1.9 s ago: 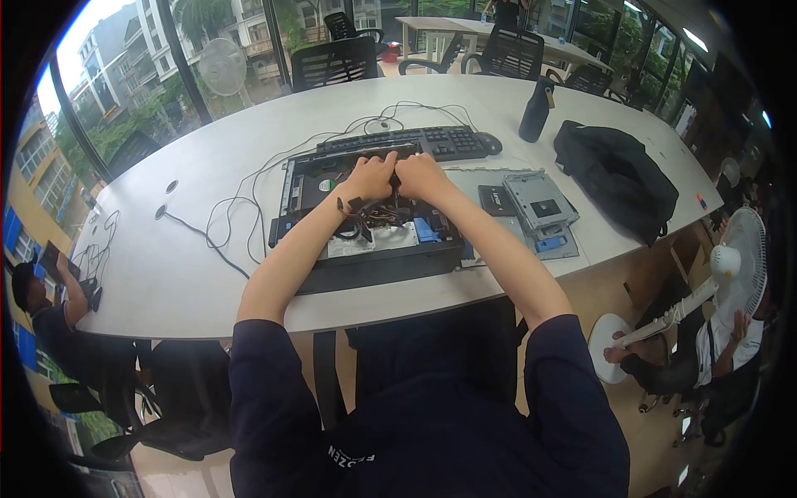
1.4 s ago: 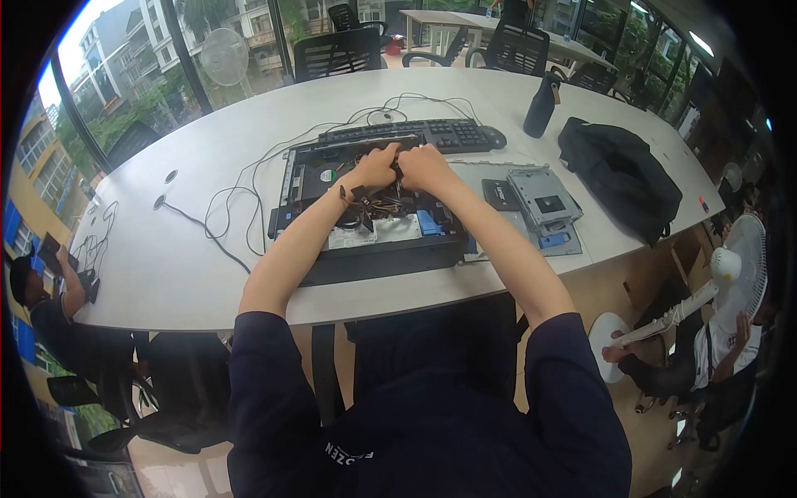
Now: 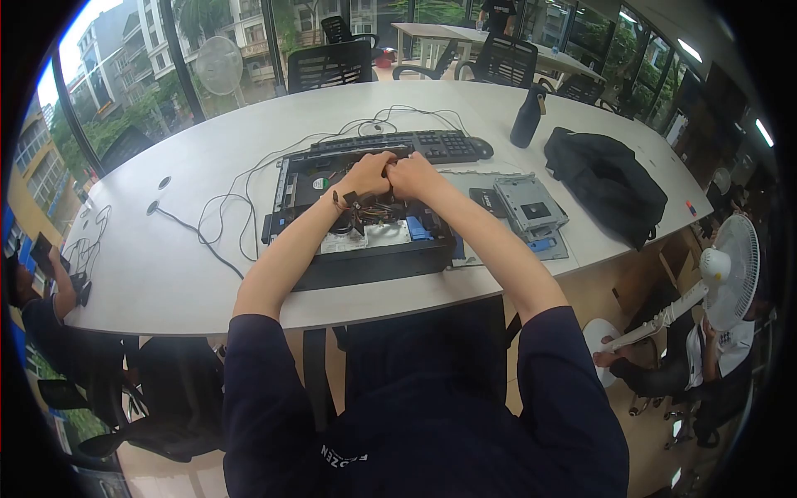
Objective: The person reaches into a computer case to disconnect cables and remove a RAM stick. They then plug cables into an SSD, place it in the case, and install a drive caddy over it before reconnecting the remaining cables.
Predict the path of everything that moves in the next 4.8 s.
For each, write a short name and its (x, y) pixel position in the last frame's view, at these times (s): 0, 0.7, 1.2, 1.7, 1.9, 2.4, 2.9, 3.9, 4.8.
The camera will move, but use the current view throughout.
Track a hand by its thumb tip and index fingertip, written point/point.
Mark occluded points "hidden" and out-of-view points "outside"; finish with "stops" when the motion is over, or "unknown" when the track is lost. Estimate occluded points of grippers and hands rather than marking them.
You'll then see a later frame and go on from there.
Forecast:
left hand: (387, 176)/(396, 158) (395, 193)/(402, 167) (405, 209)/(406, 167) (404, 209)/(396, 163) (401, 205)/(398, 161) (404, 205)/(411, 168) (400, 201)/(399, 164) stops
right hand: (398, 185)/(395, 179) (401, 189)/(404, 185) (403, 183)/(400, 177) (399, 182)/(396, 177) (401, 182)/(399, 180) (402, 181)/(397, 177) (398, 182)/(396, 175) (401, 183)/(400, 175) (403, 214)/(405, 198)

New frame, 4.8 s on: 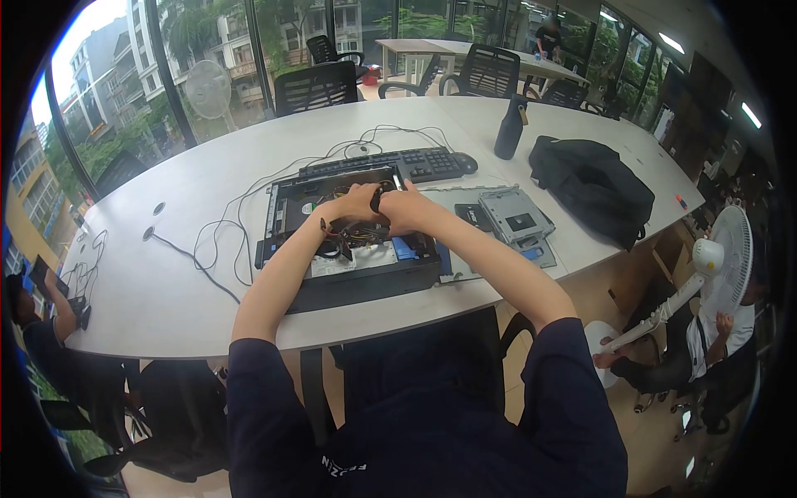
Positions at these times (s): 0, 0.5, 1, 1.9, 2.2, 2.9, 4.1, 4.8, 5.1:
RAM stick: (443, 259) (443, 259) (443, 259) (443, 259) (443, 259) (448, 252) (403, 170) (383, 167) (382, 165)
left hand: (382, 224)/(381, 187) (379, 226)/(381, 186) (380, 218)/(384, 187) (371, 204)/(380, 192) (375, 198)/(376, 185) (357, 182)/(362, 175) (379, 231)/(369, 188) (362, 232)/(363, 196) (360, 230)/(367, 191)
right hand: (390, 234)/(392, 219) (393, 230)/(391, 222) (383, 212)/(380, 204) (386, 204)/(377, 190) (425, 175)/(424, 172) (434, 239)/(444, 223) (391, 164)/(393, 154) (375, 167)/(392, 143) (378, 170)/(383, 151)

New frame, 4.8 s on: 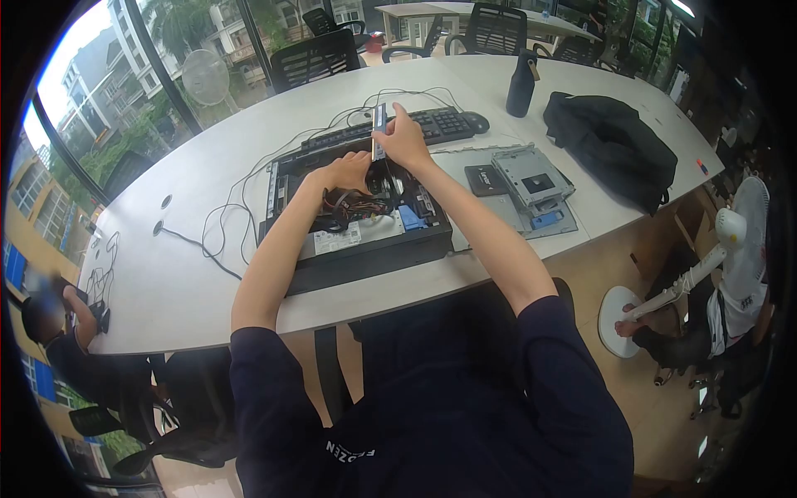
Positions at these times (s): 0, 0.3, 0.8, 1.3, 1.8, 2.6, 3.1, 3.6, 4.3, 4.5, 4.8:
RAM stick: (379, 132) (377, 130) hidden hidden hidden hidden hidden (409, 127) (416, 133) (419, 135) (413, 139)
left hand: (370, 202)/(368, 164) (367, 200)/(372, 158) (344, 167)/(369, 145) (344, 171)/(373, 146) (344, 172)/(375, 153) (371, 182)/(372, 160) (380, 197)/(372, 162) (387, 194)/(385, 159) (383, 200)/(381, 152) (385, 195)/(383, 150) (387, 191)/(384, 149)
right hand: (375, 133)/(392, 106) (379, 136)/(383, 115) (379, 165)/(378, 164) (383, 165)/(387, 159) (384, 169)/(387, 163) (380, 175)/(375, 163) (382, 177)/(381, 169) (391, 126)/(387, 123) (400, 119)/(396, 117) stops

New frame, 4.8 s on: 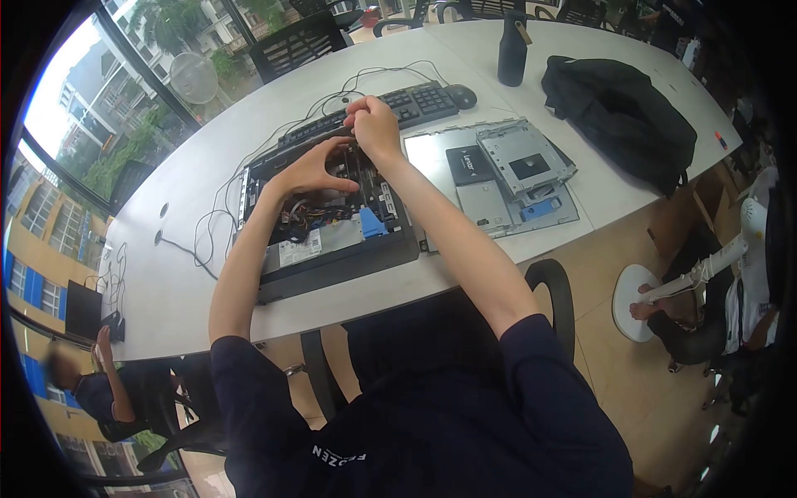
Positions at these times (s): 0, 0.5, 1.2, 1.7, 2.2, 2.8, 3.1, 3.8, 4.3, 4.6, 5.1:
RAM stick: (352, 139) (316, 143) (333, 152) (322, 144) hidden hidden hidden hidden hidden hidden hidden
yellow and black power cable: hidden hidden hidden hidden (332, 152) (334, 152) (333, 153) (327, 154) (326, 149) (333, 140) (342, 135)
left hand: (353, 189)/(350, 141) (287, 119)/(333, 139) (314, 126)/(318, 139) (320, 130)/(319, 149) (308, 148)/(305, 129) (311, 157)/(309, 131) (313, 158)/(309, 132) (314, 159)/(308, 128) (314, 154)/(309, 132) (314, 155)/(312, 122) (320, 161)/(333, 143)
right hand: (363, 113)/(352, 111) (325, 156)/(309, 141) (317, 146)/(328, 132) (326, 153)/(326, 134) (356, 153)/(354, 150) (352, 153)/(350, 151) (352, 153)/(349, 151) (346, 168)/(347, 161) (348, 167)/(347, 163) (345, 163)/(343, 163) (347, 173)/(344, 169)

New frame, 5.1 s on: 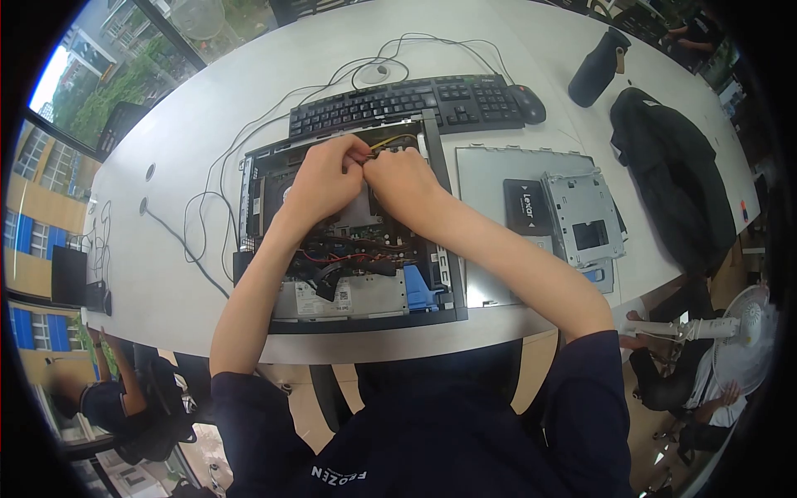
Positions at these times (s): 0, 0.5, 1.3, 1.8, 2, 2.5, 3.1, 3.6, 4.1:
left hand: (353, 175)/(371, 149) (382, 220)/(389, 157) (386, 231)/(396, 163) (386, 221)/(393, 153) (384, 214)/(396, 155) (385, 216)/(396, 155) (387, 214)/(393, 155) (388, 218)/(391, 153) (389, 220)/(399, 156)
right hand: (384, 189)/(381, 183) (386, 184)/(389, 178) (391, 232)/(391, 197) (388, 219)/(390, 191) (387, 219)/(391, 191) (391, 207)/(388, 182) (395, 231)/(400, 205) (393, 227)/(381, 193) (375, 224)/(404, 202)

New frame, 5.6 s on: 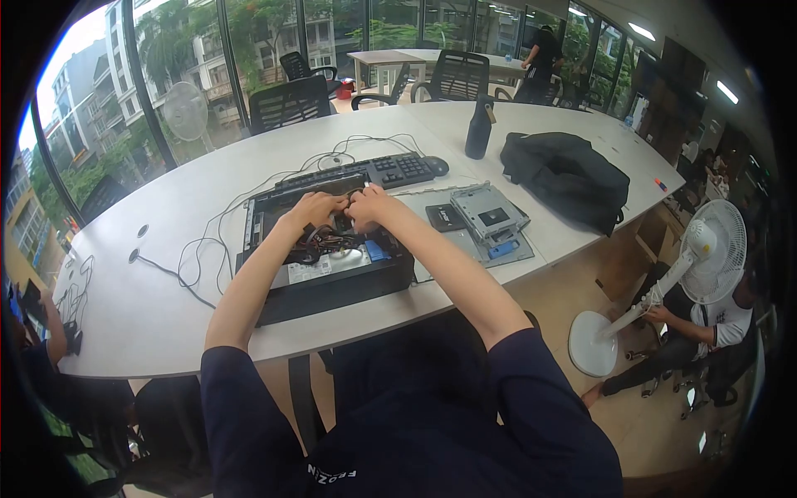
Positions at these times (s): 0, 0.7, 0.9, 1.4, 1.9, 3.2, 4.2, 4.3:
left hand: (324, 222)/(349, 203) (328, 226)/(345, 200) (328, 223)/(345, 199) (328, 221)/(346, 200) (329, 219)/(339, 203) (332, 212)/(337, 195) (333, 203)/(342, 192) (333, 205)/(342, 193)
right hand: (356, 228)/(349, 215) (359, 231)/(355, 222) (357, 231)/(355, 220) (356, 226)/(353, 220) (348, 216)/(347, 209) (349, 219)/(346, 214) (352, 208)/(347, 202) (352, 192)/(345, 187)

